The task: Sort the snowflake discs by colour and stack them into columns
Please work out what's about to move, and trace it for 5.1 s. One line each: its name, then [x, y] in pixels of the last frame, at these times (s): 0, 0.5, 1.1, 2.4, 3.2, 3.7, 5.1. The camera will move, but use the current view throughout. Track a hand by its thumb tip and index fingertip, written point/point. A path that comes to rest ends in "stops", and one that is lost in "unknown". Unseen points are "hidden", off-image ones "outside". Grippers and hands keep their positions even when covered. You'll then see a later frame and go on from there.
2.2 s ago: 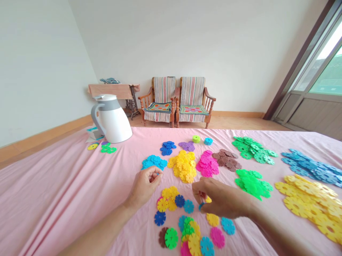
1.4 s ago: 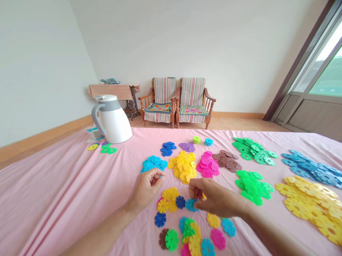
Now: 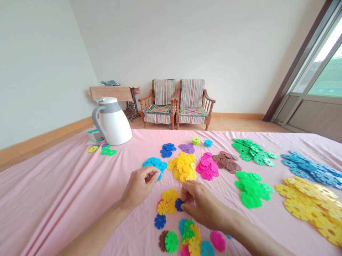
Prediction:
pink snowflake disc: [160, 203] [160, 203] [160, 203] [200, 181] hidden hidden hidden
pair of yellow snowflake discs: [209, 203] [209, 203] [209, 203] [209, 203] [210, 202] [198, 184] hidden
left hand: [159, 174]/[160, 177] [163, 180]/[164, 184] [160, 180]/[163, 183] [160, 178]/[161, 180] stops
right hand: [191, 207]/[187, 205] [186, 200]/[184, 197] [175, 155]/[172, 156] [201, 178]/[200, 181] [219, 209]/[209, 199] [202, 182]/[203, 184] [242, 230]/[231, 223]

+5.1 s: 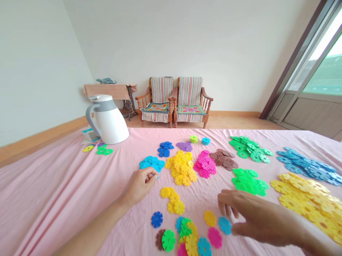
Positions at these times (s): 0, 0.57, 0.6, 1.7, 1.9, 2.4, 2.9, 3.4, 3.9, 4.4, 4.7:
light blue snowflake disc: [224, 225] [203, 194] [198, 190] [155, 181] stops
cluster of yellow snowflake discs: [173, 201] [173, 201] [173, 201] [170, 190] [169, 184] stops
dark blue snowflake disc: [157, 220] [157, 220] [157, 220] [157, 220] [157, 220] [157, 220] [156, 222] [167, 172] hidden hidden hidden
left hand: [157, 176]/[158, 179] [157, 176]/[158, 180] [157, 175]/[158, 179] [154, 171]/[155, 172] [155, 171]/[156, 172] [154, 172]/[155, 172] [153, 170]/[154, 170] [155, 171]/[156, 173] [155, 174]/[157, 175] stops
right hand: [238, 226]/[228, 220] [210, 196]/[209, 195] [205, 191]/[204, 191] [187, 194]/[172, 189] [178, 213]/[159, 210] [198, 197]/[183, 199] [163, 226]/[158, 225] [173, 173]/[170, 173] [177, 152]/[175, 153] [220, 219]/[209, 212] [218, 218]/[211, 215]

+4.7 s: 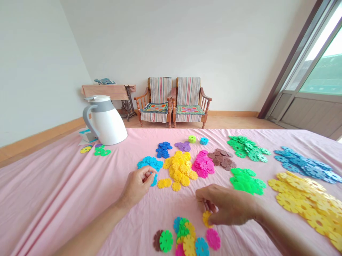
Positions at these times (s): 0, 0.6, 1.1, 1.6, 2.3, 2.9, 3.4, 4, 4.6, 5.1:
yellow snowflake disc: [190, 229] [190, 229] [190, 226] [191, 205] stops
green snowflake disc: [183, 228] [183, 228] [192, 218] [200, 209] hidden hidden hidden hidden hidden hidden
yellow snowflake disc: [189, 245] [189, 245] [189, 245] [189, 245] [189, 245] [189, 245] [189, 245] [177, 251] [185, 184] hidden
right hand: [216, 219]/[210, 215] [197, 213]/[189, 215] [196, 225]/[191, 220] [196, 204]/[196, 204] [236, 181]/[237, 185] [218, 228]/[215, 228] [205, 152]/[204, 152] outside/[177, 250] [190, 183]/[190, 182] [195, 228]/[179, 225]

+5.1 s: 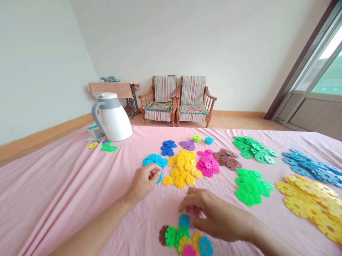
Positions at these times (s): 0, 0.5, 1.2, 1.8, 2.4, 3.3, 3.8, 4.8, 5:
light blue snowflake disc: [184, 221] [184, 202] [147, 166] hidden hidden hidden hidden hidden hidden
light blue snowflake disc: [206, 246] [206, 246] [206, 246] [202, 220] [174, 184] hidden hidden hidden hidden
yellow snowflake disc: [197, 240] [197, 240] [197, 240] [197, 240] [197, 240] [200, 207] hidden hidden hidden
green snowflake disc: [183, 233] [183, 233] [183, 233] [183, 233] [183, 233] [183, 233] [183, 233] [187, 213] [189, 213]
green snowflake disc: [172, 237] [172, 237] [172, 237] [172, 237] [172, 237] [172, 237] [172, 237] [173, 233] [174, 230]
left hand: [161, 173]/[162, 175] [170, 183]/[170, 183] [153, 165]/[153, 161] [192, 244]/[193, 225] [174, 183]/[170, 186] [159, 169]/[160, 171] [160, 170]/[161, 172] [174, 248]/[180, 228] [174, 247]/[180, 233]
right hand: [200, 224]/[184, 221] [193, 205]/[190, 204] [201, 209]/[199, 211] [209, 226]/[200, 223] [197, 201]/[192, 198] [205, 207]/[205, 204] [196, 199]/[199, 202] [198, 224]/[184, 220] [199, 222]/[190, 215]

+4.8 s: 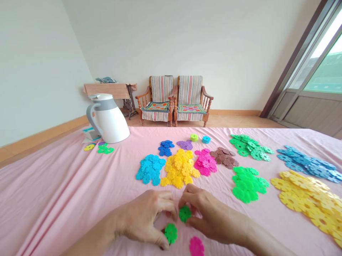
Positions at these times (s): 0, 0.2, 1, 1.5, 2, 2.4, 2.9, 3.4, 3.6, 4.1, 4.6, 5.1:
green snowflake disc: [185, 213] [187, 213] [183, 202] hidden hidden hidden hidden hidden hidden hidden hidden hidden
green snowflake disc: [170, 233] [172, 230] [177, 202] hidden hidden hidden hidden hidden hidden hidden hidden hidden
pink snowflake disc: [197, 247] [197, 247] [197, 247] [197, 247] [194, 247] [199, 199] hidden hidden hidden hidden hidden hidden
brown snowflake disc: [163, 239] [163, 239] [163, 239] [163, 239] [163, 239] [163, 239] [163, 239] [176, 225] [217, 160] hidden hidden hidden
left hand: [172, 249]/[178, 228] [172, 248]/[178, 233] [180, 201]/[176, 199] [175, 190]/[171, 193] [173, 186]/[168, 190] [171, 185]/[167, 189] [168, 180]/[165, 184] [167, 181]/[165, 185] [168, 181]/[165, 184] [165, 182]/[166, 183] [163, 184]/[172, 180] [157, 183]/[167, 182]
right hand: [195, 223]/[182, 220] [196, 222]/[187, 215] [188, 205]/[181, 205] [242, 187]/[242, 191] [208, 249]/[195, 238] [207, 198]/[207, 198] [175, 221]/[167, 223] [179, 230]/[174, 230] [216, 164]/[213, 165] unknown

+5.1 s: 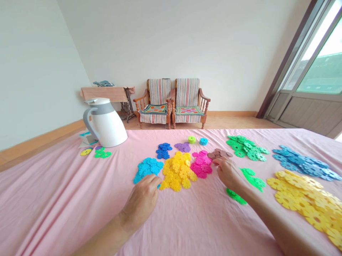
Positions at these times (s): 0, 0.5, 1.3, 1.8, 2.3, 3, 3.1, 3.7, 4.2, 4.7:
left hand: [154, 186]/[165, 186] [154, 186]/[164, 186] [149, 181]/[155, 182] [158, 189]/[168, 187] [161, 188]/[172, 183] [162, 190]/[174, 183] [163, 190]/[175, 184] [159, 192]/[163, 206] [161, 197]/[160, 212] [160, 198]/[160, 211]
right hand: [221, 168]/[212, 165] [221, 168]/[213, 166] [221, 168]/[210, 162] [218, 166]/[208, 161] [220, 163]/[211, 155] [215, 159]/[205, 154] [217, 163]/[208, 158] [226, 175]/[218, 171] [260, 236]/[260, 247] [266, 243]/[259, 247]

